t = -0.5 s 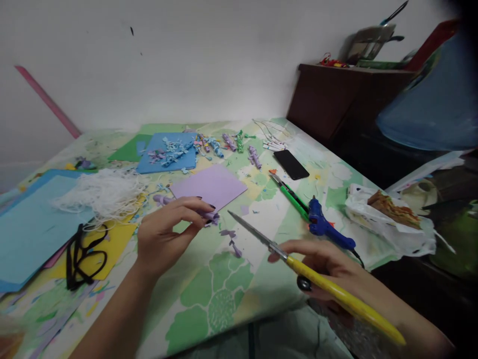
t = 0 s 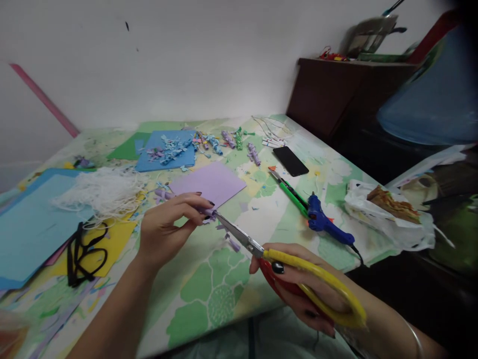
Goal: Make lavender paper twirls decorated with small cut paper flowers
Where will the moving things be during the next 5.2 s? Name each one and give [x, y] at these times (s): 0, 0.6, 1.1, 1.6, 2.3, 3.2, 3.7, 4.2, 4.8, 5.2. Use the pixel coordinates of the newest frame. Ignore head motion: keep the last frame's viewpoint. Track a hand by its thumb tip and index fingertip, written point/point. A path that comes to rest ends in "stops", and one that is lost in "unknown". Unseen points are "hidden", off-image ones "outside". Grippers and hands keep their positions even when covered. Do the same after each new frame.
scissors with red and yellow handles: [267, 258] [264, 259] [270, 263] [268, 258] hidden hidden [278, 252] [277, 250] [266, 205] [264, 197]
long lavender paper twirl with dots and flowers: [190, 206] [191, 206] [192, 206] [188, 205] [193, 208] [202, 214] [201, 214] [200, 214] [200, 207] [202, 204]
left hand: [203, 213]/[203, 227] [204, 216]/[201, 232] [205, 216]/[201, 234] [211, 219]/[205, 237] [206, 217]/[203, 234] [204, 215]/[202, 229] [203, 216]/[202, 229] [203, 215]/[201, 229] [200, 210]/[198, 209] [197, 206]/[195, 204]
right hand: [268, 268]/[251, 269] [267, 262]/[249, 268] [272, 278]/[256, 273] [267, 254]/[261, 298] unknown

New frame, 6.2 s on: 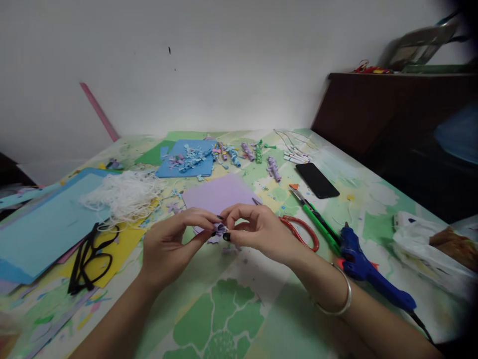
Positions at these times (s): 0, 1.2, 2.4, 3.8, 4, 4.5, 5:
long lavender paper twirl with dots and flowers: [217, 230] [208, 220] [212, 224] [218, 229] [216, 227] [210, 222] [189, 207]
left hand: [210, 230]/[214, 233] [210, 226]/[209, 222] [209, 226]/[210, 236] [216, 234]/[219, 248] [213, 230]/[215, 244] [210, 225]/[208, 226] [196, 198]/[183, 182]
right hand: [225, 237]/[230, 234] [238, 211]/[233, 211] [236, 223]/[233, 229] [242, 223]/[225, 234] [242, 219]/[227, 229] [249, 203]/[254, 202] [251, 199]/[249, 203]

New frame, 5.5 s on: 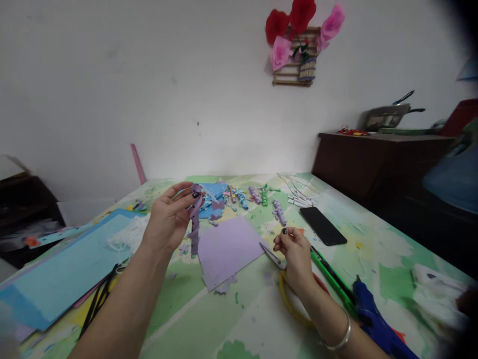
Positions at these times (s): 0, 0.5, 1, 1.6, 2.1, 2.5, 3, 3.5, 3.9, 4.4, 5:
long lavender paper twirl with dots and flowers: [196, 218] [159, 210] [118, 208] [189, 220] [201, 230] [200, 233] [200, 235] [202, 233] [208, 235] [211, 235] [232, 216]
left hand: [199, 195]/[192, 185] [144, 185]/[133, 180] [86, 188]/[95, 195] [192, 190]/[185, 180] [207, 197]/[202, 184] [206, 200]/[203, 185] [206, 201]/[202, 186] [205, 198]/[200, 185] [211, 203]/[203, 188] [214, 201]/[205, 190] [217, 205]/[213, 189]
right hand: [279, 230]/[283, 236] [303, 220]/[303, 227] [307, 217]/[309, 231] [254, 239]/[261, 240] [247, 207]/[238, 198] [225, 231]/[223, 215] [216, 237]/[221, 218] [226, 230]/[226, 215] [218, 240]/[217, 218] [212, 245]/[212, 221] [229, 223]/[238, 205]

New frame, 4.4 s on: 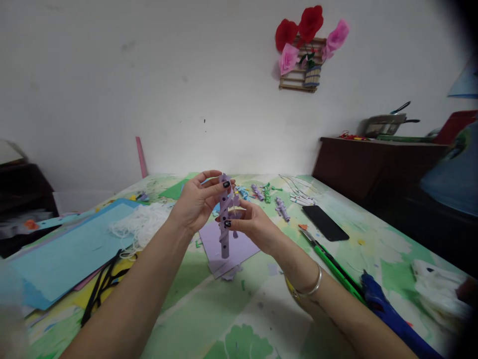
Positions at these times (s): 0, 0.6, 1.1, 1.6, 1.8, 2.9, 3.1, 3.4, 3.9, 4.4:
long lavender paper twirl with dots and flowers: [225, 216] [242, 203] [256, 191] [242, 183] [236, 180] [245, 193] [245, 192] [243, 191] stops
left hand: [229, 184]/[220, 173] [232, 188]/[226, 175] [248, 229]/[251, 220] [241, 217]/[239, 211] [236, 214]/[234, 208] [238, 224]/[236, 218] [238, 223]/[237, 217] [238, 223]/[236, 216] [235, 224]/[235, 218] [233, 224]/[234, 218]
right hand: [226, 225]/[224, 205] [240, 209]/[248, 193] [254, 198]/[260, 188] [255, 204]/[258, 188] [255, 205]/[255, 191] [262, 192]/[262, 190] [263, 191]/[263, 190] [265, 187]/[262, 192] [276, 181]/[257, 194] [276, 183]/[266, 191]

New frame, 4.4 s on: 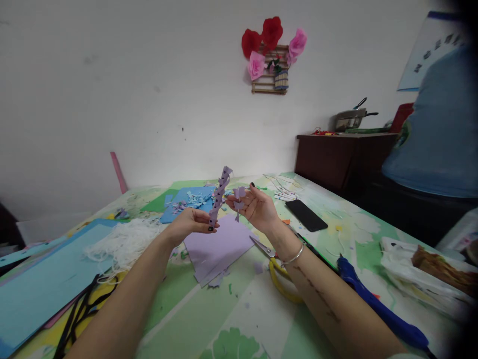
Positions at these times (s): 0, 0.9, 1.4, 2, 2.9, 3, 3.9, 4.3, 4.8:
long lavender paper twirl with dots and flowers: [219, 196] [218, 195] [216, 193] [212, 190] [211, 180] [211, 180] [215, 185] [208, 183] [214, 181]
left hand: [215, 230]/[216, 223] [214, 228]/[215, 222] [214, 226]/[212, 220] [212, 219]/[210, 214] [208, 211]/[206, 205] [208, 209]/[205, 203] [203, 208]/[201, 201] [201, 204]/[199, 200] [207, 204]/[199, 198]
right hand: [250, 184]/[241, 194] [247, 190]/[241, 190] [251, 188]/[252, 190] [235, 206]/[235, 196] [241, 201]/[243, 196] [239, 203]/[242, 198] [257, 194]/[243, 198] [257, 195]/[242, 196] [241, 206]/[238, 206]

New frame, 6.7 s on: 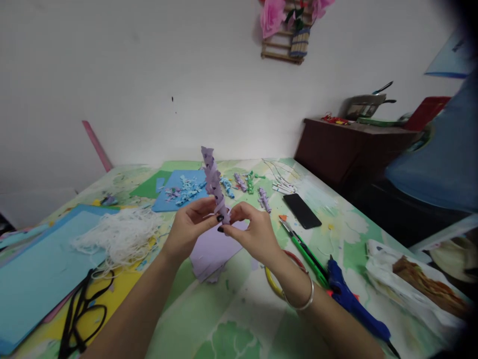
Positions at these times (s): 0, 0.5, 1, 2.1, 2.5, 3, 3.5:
long lavender paper twirl with dots and flowers: [215, 186] [247, 194] [225, 234] [225, 236] [226, 231] [223, 222] [233, 195]
short lavender paper twirl: [264, 199] [264, 199] [264, 199] [264, 199] [265, 196] [292, 166] [273, 177]
left hand: [220, 215]/[215, 199] [213, 217]/[213, 217] [201, 235]/[202, 234] [227, 230]/[216, 233] [228, 255]/[224, 244] [216, 239]/[216, 235] [229, 209]/[226, 205]
right hand: [221, 223]/[230, 220] [243, 228]/[254, 222] [228, 249]/[234, 236] [244, 222]/[247, 223] [268, 204]/[272, 202] [290, 176]/[294, 177] [271, 181]/[275, 180]

